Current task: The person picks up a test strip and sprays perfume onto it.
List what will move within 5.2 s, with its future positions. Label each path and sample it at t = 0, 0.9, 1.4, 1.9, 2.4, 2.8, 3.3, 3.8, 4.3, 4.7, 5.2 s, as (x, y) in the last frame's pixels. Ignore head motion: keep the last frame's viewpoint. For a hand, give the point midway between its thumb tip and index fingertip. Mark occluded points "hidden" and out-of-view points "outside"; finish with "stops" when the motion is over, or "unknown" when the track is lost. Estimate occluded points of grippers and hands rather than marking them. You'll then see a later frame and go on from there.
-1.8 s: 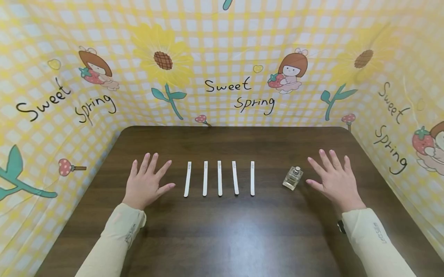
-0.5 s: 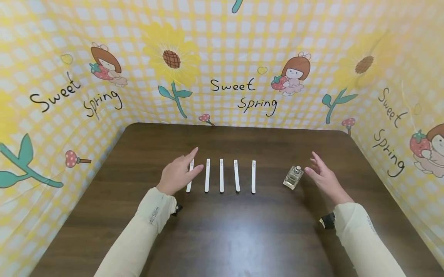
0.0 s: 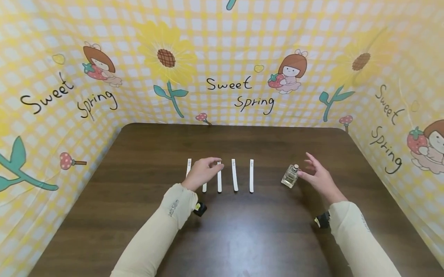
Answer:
clear glass perfume bottle: (291, 176) (291, 176) (291, 176) (291, 176) (291, 176) (291, 175) (291, 174) (291, 174) (290, 172) (292, 168) (297, 164)
white paper test strip: (251, 175) (251, 175) (251, 175) (256, 174) (265, 182) (266, 182) (266, 181) (265, 179) (261, 167) (256, 157) (254, 155)
left hand: (215, 162) (244, 178) (244, 182) (245, 184) (240, 184) (239, 183) (239, 184) (241, 186) (241, 179) (237, 171) (236, 170)

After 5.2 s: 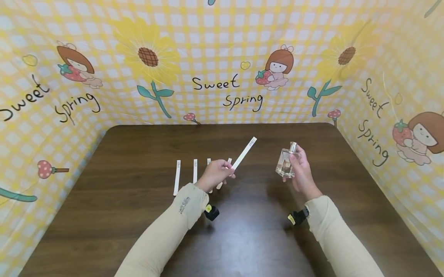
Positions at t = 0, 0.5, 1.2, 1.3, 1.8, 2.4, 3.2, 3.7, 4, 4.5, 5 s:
clear glass perfume bottle: (287, 162) (293, 157) (276, 168) (275, 168) (272, 167) (263, 165) stops
white paper test strip: (243, 154) (237, 154) (225, 156) (225, 157) (224, 163) (224, 163) (225, 163) (226, 164) stops
left hand: (226, 170) (218, 166) (206, 169) (204, 170) (203, 176) (203, 176) (203, 176) (205, 177) stops
right hand: (282, 147) (283, 143) (260, 164) (260, 164) (257, 163) (247, 161) stops

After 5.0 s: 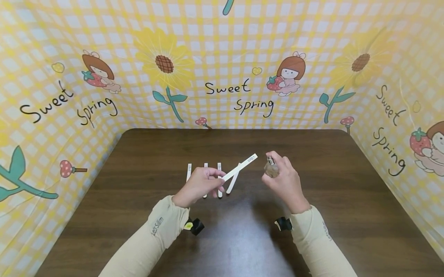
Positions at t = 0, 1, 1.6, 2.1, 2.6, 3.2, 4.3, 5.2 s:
clear glass perfume bottle: (271, 168) (270, 168) (274, 166) (282, 165) (292, 163) (295, 164) (299, 165) (300, 165)
white paper test strip: (239, 167) (242, 168) (242, 169) (242, 163) (246, 162) (254, 164) (255, 172) (256, 178)
left hand: (218, 179) (220, 180) (221, 180) (223, 178) (231, 178) (241, 181) (245, 184) (248, 188)
right hand: (259, 164) (259, 164) (262, 161) (269, 159) (279, 161) (283, 162) (288, 163) (288, 164)

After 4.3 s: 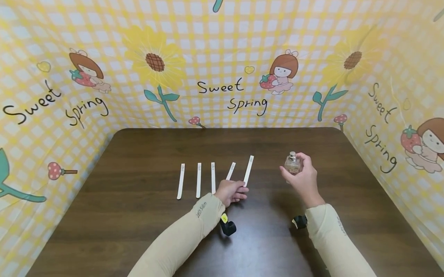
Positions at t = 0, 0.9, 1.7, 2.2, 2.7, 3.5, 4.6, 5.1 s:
clear glass perfume bottle: (292, 164) (293, 164) (294, 165) (297, 166) (288, 170) (291, 172) (295, 175) (292, 177)
left hand: (238, 183) (242, 188) (240, 192) (214, 175) (207, 179) (215, 187) stops
right hand: (281, 162) (281, 163) (282, 163) (284, 165) (275, 169) (278, 170) (281, 172) (280, 175)

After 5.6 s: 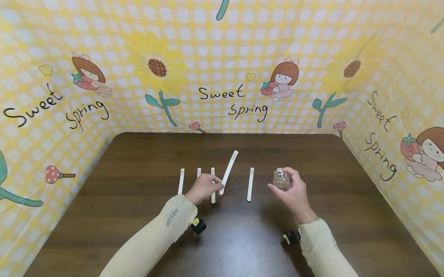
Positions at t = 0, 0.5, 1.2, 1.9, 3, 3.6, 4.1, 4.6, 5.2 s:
clear glass perfume bottle: (281, 179) (270, 173) (256, 162) (257, 164) (256, 166) (258, 163) (257, 162) (263, 161) (272, 161)
right hand: (268, 178) (254, 167) (238, 160) (240, 160) (241, 162) (244, 159) (243, 160) (247, 157) (257, 157)

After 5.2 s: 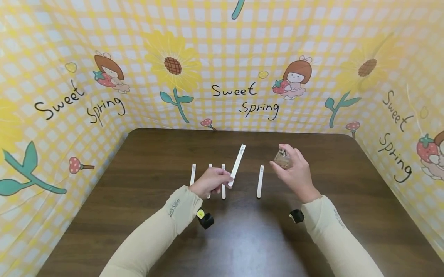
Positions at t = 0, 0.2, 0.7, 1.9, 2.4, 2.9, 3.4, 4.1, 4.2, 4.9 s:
clear glass perfume bottle: (283, 158) (290, 161) (299, 166) (303, 184) (304, 184) (304, 184) (303, 185) (309, 189) stops
white paper test strip: (237, 165) (236, 167) (236, 168) (242, 175) (244, 178) stops
white paper test strip: (223, 182) (223, 182) (223, 182) (223, 182) (223, 182) (223, 182) (223, 182) (223, 182) (223, 182) (237, 181)
left hand: (225, 179) (225, 182) (229, 180) (235, 186) (237, 189) (234, 188) (220, 179) (215, 187) stops
right hand: (268, 154) (274, 155) (285, 160) (289, 179) (289, 180) (290, 180) (290, 180) (294, 184) stops

